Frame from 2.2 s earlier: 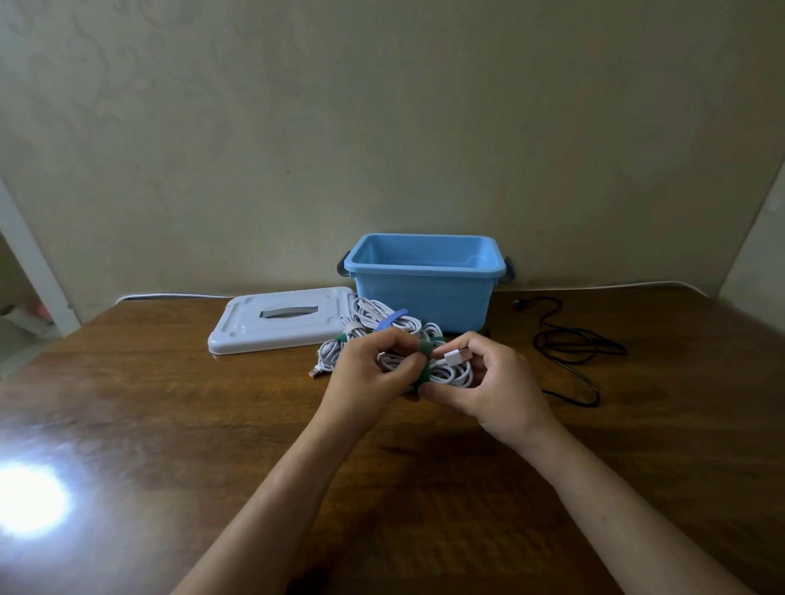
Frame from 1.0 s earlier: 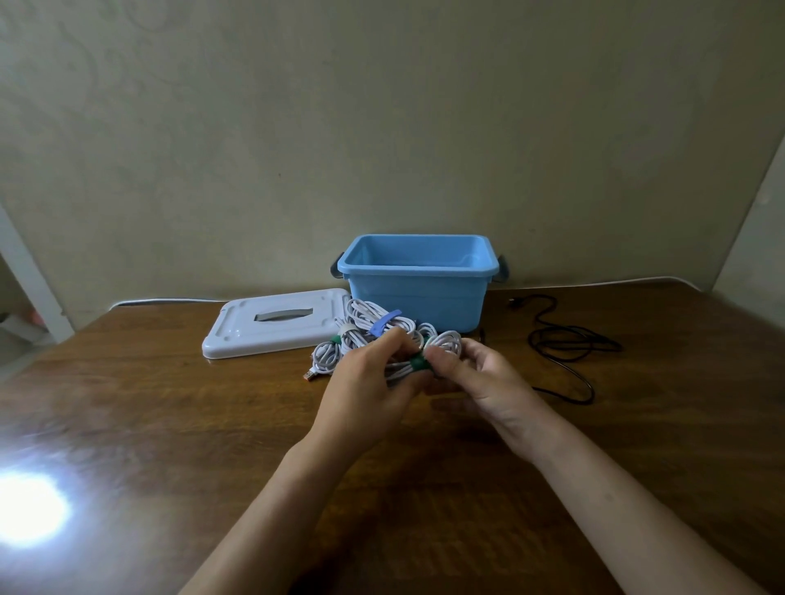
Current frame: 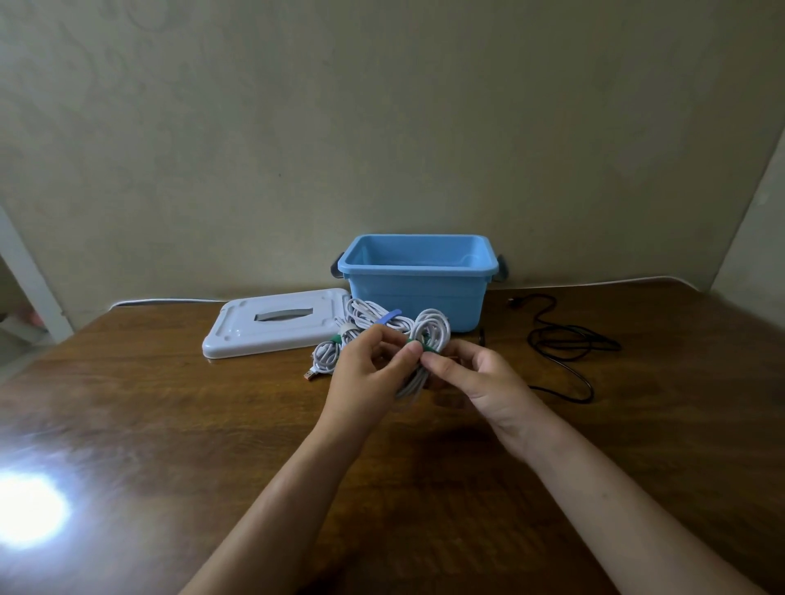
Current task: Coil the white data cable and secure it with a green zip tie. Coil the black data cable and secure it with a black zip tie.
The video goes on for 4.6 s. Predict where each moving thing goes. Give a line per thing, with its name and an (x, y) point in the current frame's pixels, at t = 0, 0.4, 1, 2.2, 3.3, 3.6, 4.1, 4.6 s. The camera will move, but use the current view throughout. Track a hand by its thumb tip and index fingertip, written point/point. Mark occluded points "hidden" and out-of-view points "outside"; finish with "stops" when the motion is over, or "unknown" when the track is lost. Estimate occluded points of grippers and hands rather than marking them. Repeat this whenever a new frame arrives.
white data cable with green tie: (424, 350) (462, 335) (424, 331) (432, 324) stops
black data cable: (565, 342) (565, 342) (565, 342) (573, 340) (542, 347) (504, 349) (517, 350) (504, 363)
left hand: (418, 343)/(413, 347) (387, 337)/(389, 333) (396, 348)/(398, 344) (412, 356)/(416, 355) (352, 297)/(384, 322) (309, 286)/(321, 323) (349, 290)/(348, 330) (372, 337)/(395, 393)
right hand: (422, 356)/(418, 345) (461, 319)/(454, 333) (426, 311)/(435, 334) (510, 377)/(499, 356) (391, 351)/(389, 344) (393, 375)/(395, 395) (392, 384)/(375, 373) (379, 368)/(385, 378)

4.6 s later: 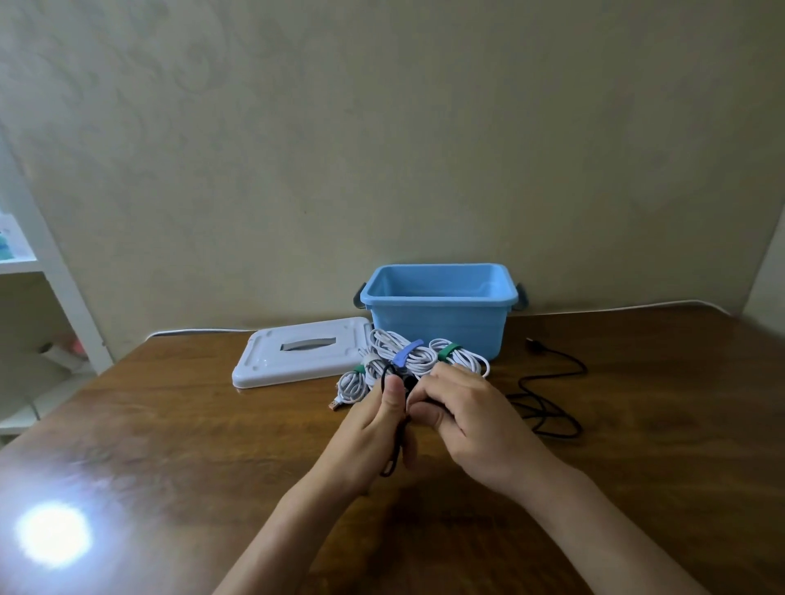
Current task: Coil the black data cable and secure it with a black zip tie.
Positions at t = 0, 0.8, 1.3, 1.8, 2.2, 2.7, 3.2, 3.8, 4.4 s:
black data cable: (527, 402) (529, 403) (397, 399) (411, 393) (405, 391) (390, 382) (404, 393) (341, 370) (351, 373)
left hand: (397, 371)/(420, 426) (394, 369)/(409, 426) (413, 397)/(397, 423) (422, 391)/(418, 423) (417, 382)/(431, 380) (399, 370)/(402, 395) (433, 384)/(431, 396) (350, 345)/(367, 391) (359, 349)/(363, 388)
right hand: (404, 402)/(410, 411) (413, 392)/(411, 406) (415, 389)/(431, 397) (434, 367)/(433, 384) (417, 388)/(416, 400) (413, 392)/(418, 415) (413, 405)/(409, 424) (399, 433)/(414, 454) (400, 451)/(395, 448)

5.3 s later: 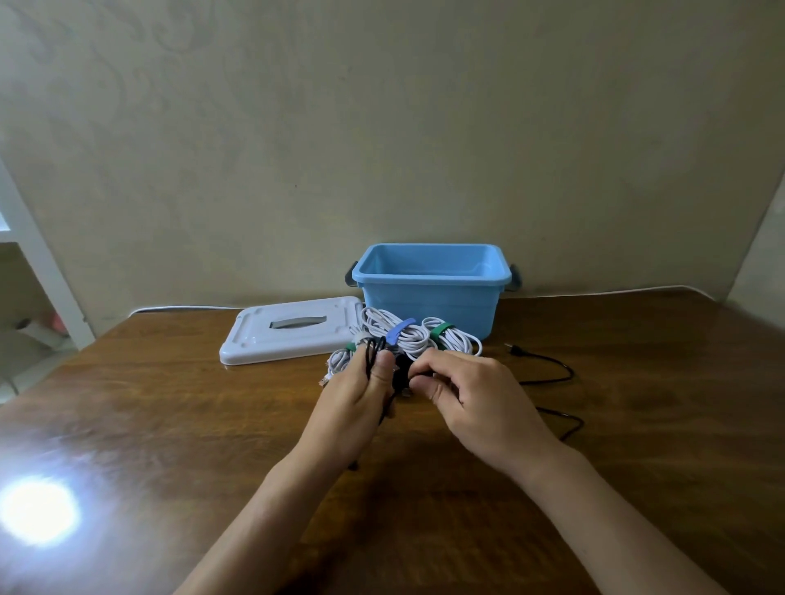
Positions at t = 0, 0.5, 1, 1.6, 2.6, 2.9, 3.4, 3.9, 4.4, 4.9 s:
black data cable: (377, 363) (404, 385) (394, 368) (396, 373) (367, 357) (362, 352) (364, 360) (399, 383) (381, 368) (375, 362)
left hand: (389, 351)/(390, 383) (417, 402)/(409, 393) (402, 361)/(401, 394) (420, 368)/(432, 358) (383, 344)/(384, 385) (381, 339)/(375, 381) (378, 344)/(373, 375) (425, 391)/(409, 389) (399, 358)/(391, 390) (391, 349)/(409, 347)
right hand: (407, 377)/(407, 379) (426, 353)/(414, 357) (436, 342)/(445, 356) (414, 377)/(402, 377) (380, 428)/(385, 436) (375, 428)/(402, 444) (397, 407)/(397, 406) (423, 365)/(445, 372) (442, 338)/(428, 345) (403, 378)/(389, 381)

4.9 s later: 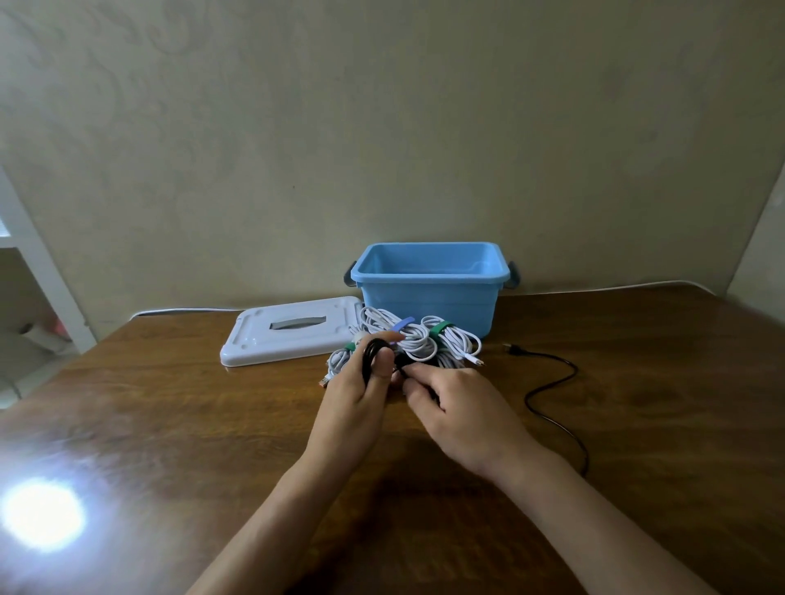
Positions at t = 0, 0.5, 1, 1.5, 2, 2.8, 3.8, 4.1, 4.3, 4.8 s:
black data cable: (374, 361) (352, 349) (333, 345) (387, 367) (397, 386) (388, 370) (360, 356) (322, 340) (340, 347) (392, 380)
left hand: (390, 347)/(408, 345) (370, 335)/(375, 368) (349, 322)/(353, 365) (402, 357)/(398, 380) (420, 379)/(412, 389) (412, 360)/(423, 364) (381, 337)/(380, 374) (336, 321)/(339, 357) (358, 329)/(356, 361) (443, 409)/(428, 375)
right hand: (402, 377)/(388, 379) (395, 387)/(396, 401) (375, 425)/(387, 448) (397, 386)/(400, 377) (401, 370)/(413, 372) (407, 360)/(405, 397) (371, 428)/(389, 449) (400, 425)/(402, 423) (382, 423)/(377, 422) (389, 391)/(410, 392)

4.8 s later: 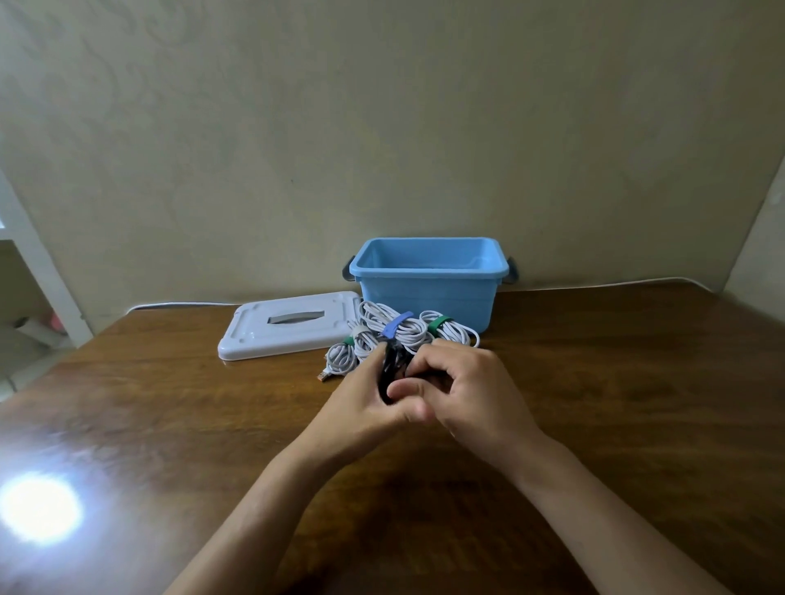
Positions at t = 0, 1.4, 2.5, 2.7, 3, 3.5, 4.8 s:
black data cable: (391, 373) (342, 349) (399, 380) (400, 379) (397, 389) (413, 370) (377, 366)
black cable tie: (355, 428) (355, 428) hidden hidden hidden hidden (389, 355)
left hand: (442, 402)/(426, 368) (370, 324)/(374, 358) (425, 404)/(428, 349) (425, 396)/(424, 365) (432, 410)/(417, 371) (417, 366)/(406, 355) (386, 368)/(380, 388)
right hand: (387, 384)/(409, 385) (390, 380)/(382, 379) (395, 384)/(396, 353) (392, 384)/(398, 356) (393, 384)/(393, 367) (413, 338)/(419, 376) (401, 366)/(389, 360)

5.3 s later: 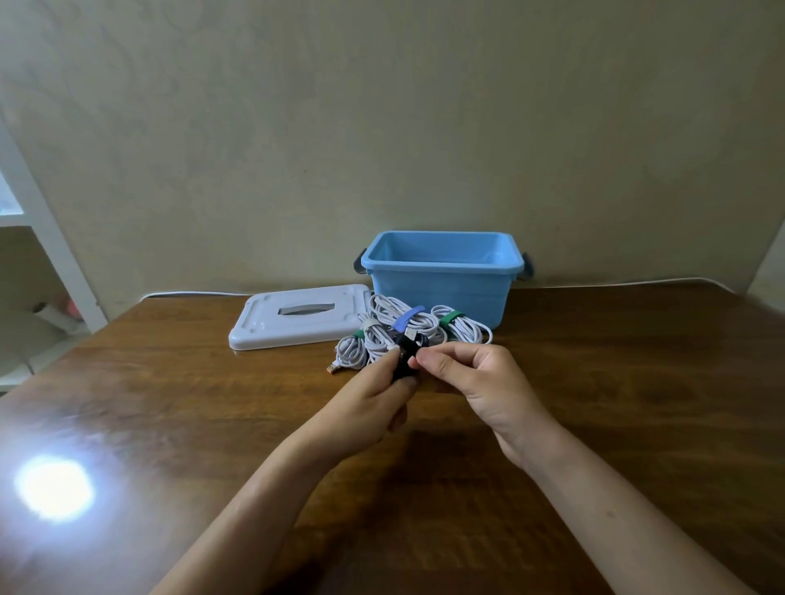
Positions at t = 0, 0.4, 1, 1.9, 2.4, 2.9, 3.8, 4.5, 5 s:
black data cable: (406, 363) (406, 365) (403, 363) (412, 354) (406, 354) (435, 399) (440, 421) (423, 422) (399, 404)
black cable tie: (408, 346) (405, 354) (398, 365) (406, 356) (405, 370) (432, 385) (443, 393) (425, 386) (409, 393)
left hand: (414, 374)/(417, 381) (418, 372)/(419, 390) (404, 367)/(419, 370) (416, 361)/(414, 391) (389, 337)/(404, 351) (429, 382)/(432, 395) (446, 408)/(428, 411) (440, 405)/(443, 408) (410, 385)/(395, 399)
right hand: (420, 353)/(410, 358) (413, 357)/(415, 380) (415, 358)/(404, 358) (410, 363)/(419, 362) (404, 383)/(409, 382) (448, 382)/(433, 376) (433, 377)/(441, 366) (417, 379)/(420, 370) (406, 417)/(409, 385)

